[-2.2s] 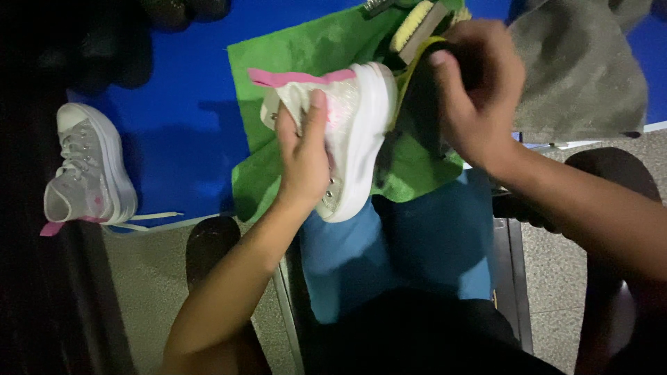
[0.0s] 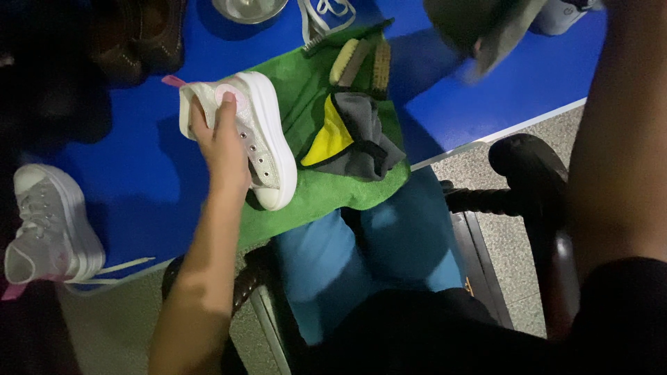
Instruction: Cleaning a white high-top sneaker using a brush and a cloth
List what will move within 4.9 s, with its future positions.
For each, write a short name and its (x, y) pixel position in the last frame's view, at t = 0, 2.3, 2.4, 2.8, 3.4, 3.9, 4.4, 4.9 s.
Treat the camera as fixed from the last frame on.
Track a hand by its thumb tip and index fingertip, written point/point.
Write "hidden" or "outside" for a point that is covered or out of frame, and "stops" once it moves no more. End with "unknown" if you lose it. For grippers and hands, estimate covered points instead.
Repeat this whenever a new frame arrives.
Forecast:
white high-top sneaker without laces: (250, 133) (252, 127) (265, 121) (271, 122) (280, 121) stops
grey cloth: hidden hidden (423, 144) (384, 153) stops
left hand: (237, 88)/(205, 78) (260, 129)/(255, 128) (258, 124)/(259, 124) (262, 118)/(267, 127) (281, 122)/(279, 125) (282, 118)/(281, 116) (284, 120)/(284, 120) (275, 116)/(277, 115)

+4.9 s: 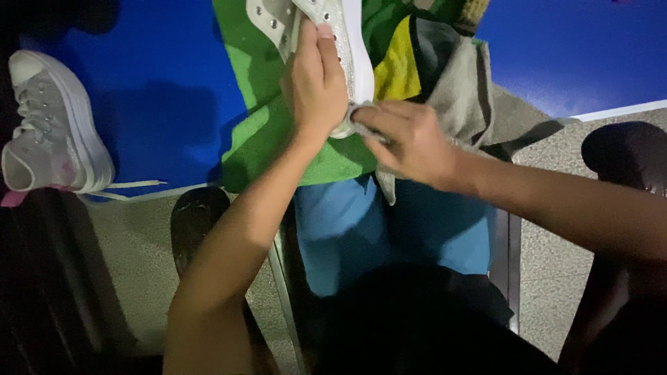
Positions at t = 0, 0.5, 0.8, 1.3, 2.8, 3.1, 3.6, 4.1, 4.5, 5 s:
white high-top sneaker without laces: (331, 42) (328, 39) (327, 40) (327, 37) (329, 34) (328, 28) (328, 31) (325, 30) (323, 30) (331, 30)
grey cloth: (467, 109) (470, 108) (469, 107) (471, 108) (473, 106) (472, 104) (472, 107) (475, 105) (473, 105) (479, 101)
right hand: (364, 135)/(355, 117) (369, 116)/(360, 102) (370, 120)/(360, 102) (360, 139)/(351, 121) (366, 126)/(360, 108) (361, 136)/(354, 117) (369, 124)/(363, 102) (366, 120)/(360, 102) (370, 105)/(363, 88) (371, 105)/(363, 87)

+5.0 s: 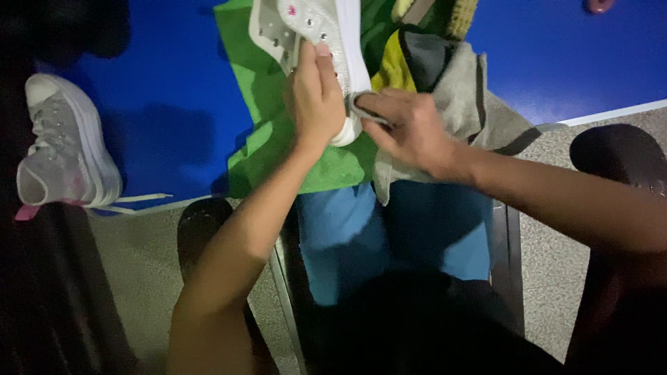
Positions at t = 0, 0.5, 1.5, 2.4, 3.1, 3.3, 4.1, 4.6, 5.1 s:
white high-top sneaker without laces: (327, 50) (322, 48) (342, 60) (347, 63) (340, 56) (347, 51) (335, 41) (355, 58) (357, 74)
grey cloth: (465, 110) (468, 117) (463, 116) (467, 113) (463, 117) (468, 104) (444, 108) (433, 98) (431, 88)
left hand: (323, 50)/(324, 53) (306, 40)/(313, 45) (337, 56)/(332, 69) (340, 61)/(338, 74) (338, 51)/(335, 67) (341, 55)/(335, 72) (317, 56)/(314, 78) (352, 92)/(340, 105) (378, 103)/(367, 113)
right hand: (366, 116)/(359, 100) (360, 171)/(348, 159) (372, 137)/(355, 122) (372, 145)/(356, 130) (376, 117)/(359, 102) (380, 131)/(357, 119) (447, 17)/(436, 7) (452, 14)/(477, 22) (439, 50)/(428, 3)

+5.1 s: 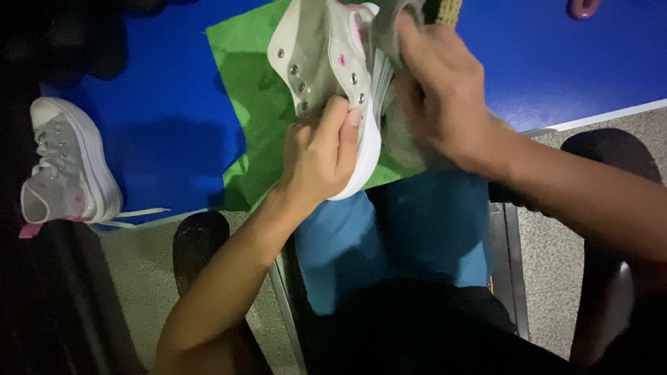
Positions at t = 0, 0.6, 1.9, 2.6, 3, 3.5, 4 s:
white high-top sneaker without laces: (333, 89) (321, 76) (326, 70) (312, 72) (287, 54) (313, 80) (319, 78)
grey cloth: (409, 99) (451, 116) (444, 95) (445, 121) (403, 121) (417, 124) (430, 125)
left hand: (356, 116)/(346, 125) (323, 98)/(322, 111) (313, 96)/(315, 106) (299, 96)/(295, 119) (263, 70)/(266, 100) (323, 110)/(299, 50) (364, 157)/(361, 84)
right hand: (414, 62)/(398, 18) (375, 143)/(356, 107) (478, 16)/(490, 11) (381, 181)/(349, 138) (397, 114)/(392, 34) (422, 69)/(405, 64) (450, 28)/(448, 18)

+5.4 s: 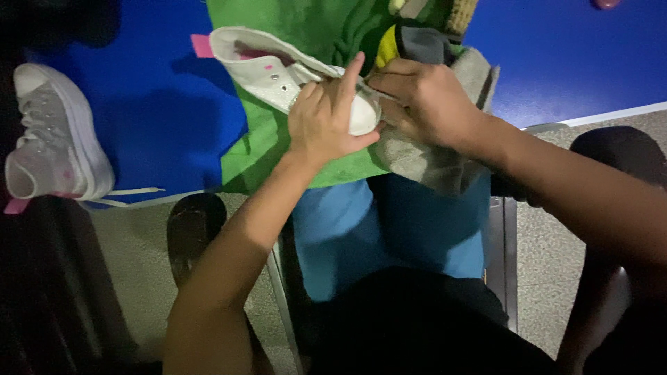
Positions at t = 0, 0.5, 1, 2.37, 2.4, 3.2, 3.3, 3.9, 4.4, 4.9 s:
grey cloth: (438, 146) (438, 146) (436, 147) (425, 152) (425, 151) (428, 154) (426, 154) (426, 155) (425, 151) (428, 157)
left hand: (376, 135)/(356, 56) (381, 132)/(357, 55) (377, 135)/(355, 53) (375, 126)/(359, 53) (374, 127)/(359, 54) (372, 126)/(359, 52) (372, 125)/(359, 50) stops
right hand: (377, 95)/(370, 89) (379, 92)/(378, 90) (376, 92)/(371, 88) (387, 110)/(382, 94) (385, 105)/(380, 90) (383, 101)/(373, 85) (387, 109)/(378, 95) stops

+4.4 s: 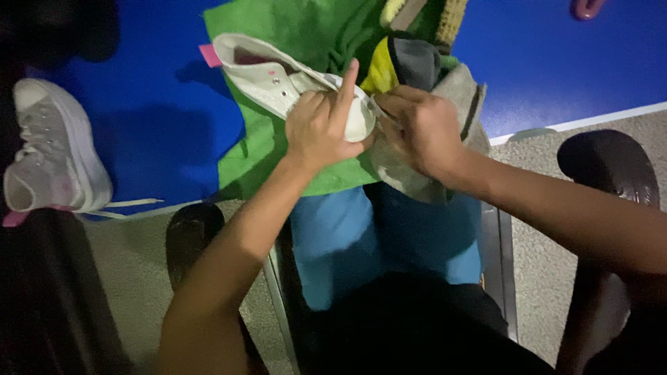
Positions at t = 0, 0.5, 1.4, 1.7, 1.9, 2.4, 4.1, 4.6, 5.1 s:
white high-top sneaker without laces: (294, 85) (294, 92) (339, 84) (338, 86) (331, 83) (329, 77) (247, 44) (262, 47) (299, 65)
grey cloth: (419, 158) (422, 164) (429, 153) (442, 109) (431, 143) (428, 154) (438, 76) (443, 85) (450, 98)
yellow and dark grey cloth: (401, 66) (401, 66) (401, 66) (401, 66) (401, 66) (401, 66) (401, 66) (449, 40) (523, 2)
left hand: (376, 132)/(352, 67) (372, 135)/(352, 71) (381, 180)/(353, 78) (383, 172)/(362, 87) (381, 160)/(362, 82) (379, 157)/(370, 73) (322, 105)/(277, 46) (341, 115)/(288, 59) (374, 157)/(339, 111)
right hand: (380, 119)/(375, 107) (381, 115)/(372, 106) (398, 117)/(392, 111) (392, 171)/(375, 154) (394, 150)/(379, 137) (395, 142)/(378, 126) (388, 100)/(350, 56) unknown

